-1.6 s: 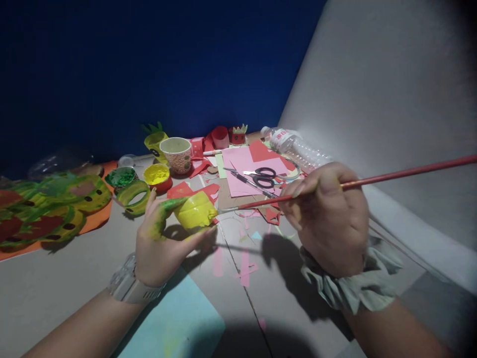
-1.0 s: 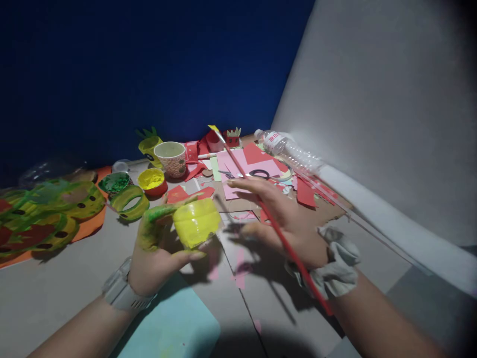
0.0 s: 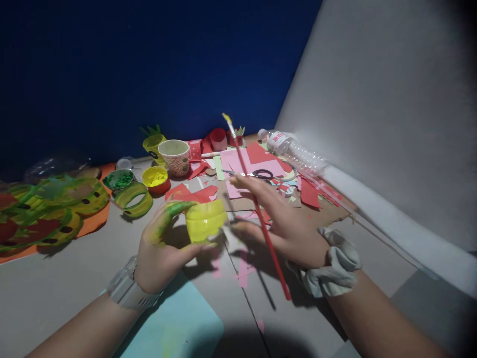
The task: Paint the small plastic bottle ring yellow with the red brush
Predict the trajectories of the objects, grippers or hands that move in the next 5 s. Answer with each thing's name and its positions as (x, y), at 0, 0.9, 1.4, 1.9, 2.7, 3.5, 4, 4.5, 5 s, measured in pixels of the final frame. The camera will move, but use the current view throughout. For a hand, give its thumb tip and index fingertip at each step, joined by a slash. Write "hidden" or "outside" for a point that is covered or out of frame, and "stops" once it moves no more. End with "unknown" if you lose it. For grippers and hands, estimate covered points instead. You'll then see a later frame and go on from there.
yellow-painted plastic bottle ring: (206, 221) (194, 216) (195, 216) (192, 212) (192, 211) (194, 219) (200, 215) (203, 222) (207, 233)
long red paintbrush: (258, 207) (334, 202) (331, 216) (326, 238) hidden (356, 198) (365, 191) (369, 185) (256, 234)
left hand: (208, 237)/(194, 208) (208, 231)/(187, 213) (208, 231)/(185, 212) (206, 226)/(180, 208) (208, 226)/(183, 205) (208, 241)/(181, 217) (209, 233)/(188, 211) unknown
right hand: (240, 229)/(233, 179) (309, 189)/(301, 209) (308, 205)/(294, 218) (302, 231)/(283, 235) unknown

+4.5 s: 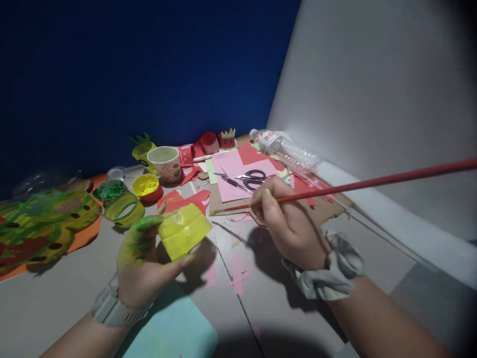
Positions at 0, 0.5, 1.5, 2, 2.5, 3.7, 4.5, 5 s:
yellow-painted plastic bottle ring: (187, 233) (188, 245) (163, 228) (172, 241) (173, 236) stops
long red paintbrush: (343, 188) (239, 243) (353, 175) (279, 185) (272, 187) (302, 183) (276, 184) (290, 179)
right hand: (264, 193)/(258, 207) (211, 268)/(200, 205) (310, 167)/(273, 173) (268, 182)/(246, 199) (268, 181)/(246, 199) (273, 185)/(248, 201) (263, 183)/(244, 200) (283, 175)/(261, 193)

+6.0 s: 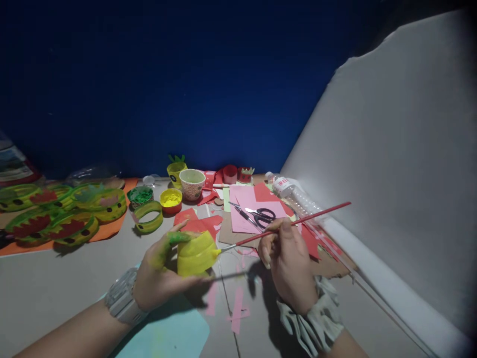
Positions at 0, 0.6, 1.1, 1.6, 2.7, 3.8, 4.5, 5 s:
yellow-painted plastic bottle ring: (197, 255) (201, 256) (200, 255) (199, 250) (203, 257) (212, 263) (205, 253) (205, 260)
long red paintbrush: (283, 227) (296, 226) (302, 225) (303, 225) (311, 231) (248, 275) (305, 264) (314, 247)
left hand: (206, 274)/(195, 241) (207, 275)/(196, 243) (204, 278)/(192, 242) (204, 270)/(190, 239) (207, 276)/(200, 243) (214, 288)/(208, 237) (209, 272)/(198, 238) (213, 278)/(201, 241)
right hand: (287, 220)/(269, 229) (304, 216)/(286, 225) (285, 222)/(270, 231) (291, 223)/(273, 231) (295, 228)/(276, 236) (220, 283)/(221, 243) (269, 238)/(259, 216) (308, 241)/(287, 251)

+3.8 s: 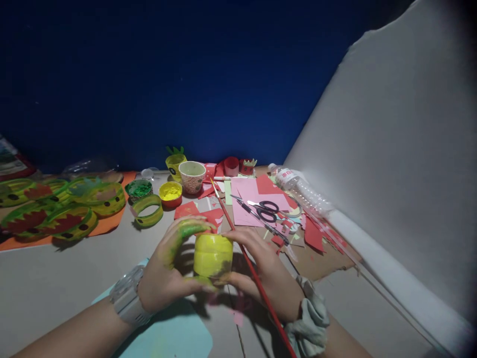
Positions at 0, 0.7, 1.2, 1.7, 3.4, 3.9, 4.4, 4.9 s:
yellow-painted plastic bottle ring: (213, 257) (206, 246) (206, 253) stops
long red paintbrush: (252, 268) (315, 258) (326, 240) (320, 249) (340, 256) (334, 240) (328, 234) (328, 236)
left hand: (215, 283)/(209, 229) (210, 265)/(198, 231) (215, 271)/(201, 234) (212, 268)/(200, 233) (211, 264)/(199, 230) (213, 263)/(200, 232) (212, 267)/(200, 232) (214, 268)/(202, 233)
right hand: (222, 277)/(223, 236) (274, 231)/(264, 207) (319, 233)/(295, 244) (310, 238)/(289, 252) (322, 241)/(299, 251) (309, 232)/(292, 241) (296, 229)/(287, 240) (294, 230)/(286, 240)

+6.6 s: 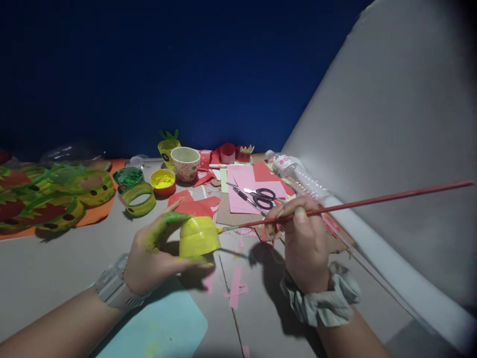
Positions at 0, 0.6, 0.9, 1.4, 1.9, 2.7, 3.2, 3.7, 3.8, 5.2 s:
yellow-painted plastic bottle ring: (199, 237) (198, 237) (202, 239) (208, 242) (209, 242) (197, 243) (196, 240) (192, 234) (192, 233) (187, 229)
long red paintbrush: (343, 207) (323, 209) (345, 213) (251, 255) (248, 256) (325, 224) (321, 225) (327, 228) (328, 223) (278, 215)
left hand: (206, 257)/(195, 222) (204, 257)/(195, 221) (203, 261)/(193, 222) (203, 273)/(195, 221) (208, 261)/(201, 222) (207, 258)/(198, 222) (208, 258)/(197, 222) (205, 251)/(193, 217) (203, 249)/(193, 217) (199, 249)/(180, 214)
right hand: (297, 207)/(287, 216) (294, 205)/(285, 215) (293, 207)/(276, 211) (223, 259)/(221, 214) (221, 258)/(218, 215) (309, 210)/(294, 229) (298, 215)/(282, 231) (296, 216)/(284, 229) (304, 211)/(292, 226) (275, 205)/(269, 216)

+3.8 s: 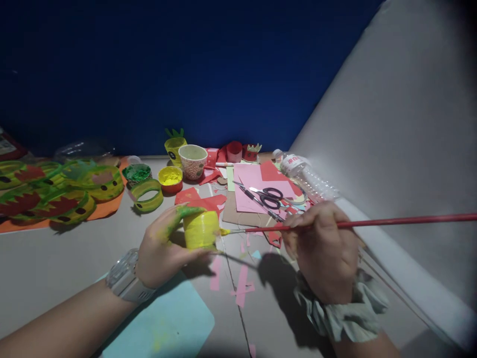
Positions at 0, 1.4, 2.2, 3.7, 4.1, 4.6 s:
yellow-painted plastic bottle ring: (201, 230) (198, 225) stops
long red paintbrush: (349, 224) (292, 214) (314, 213) (338, 213) (333, 221) (358, 217)
left hand: (213, 247)/(203, 214) (210, 246)/(190, 210) (207, 240)/(191, 209) stops
right hand: (322, 210)/(308, 226) (288, 203)/(281, 215) (293, 205)/(283, 214) (300, 204)/(292, 212) (301, 210)/(292, 222) (312, 205)/(302, 214)

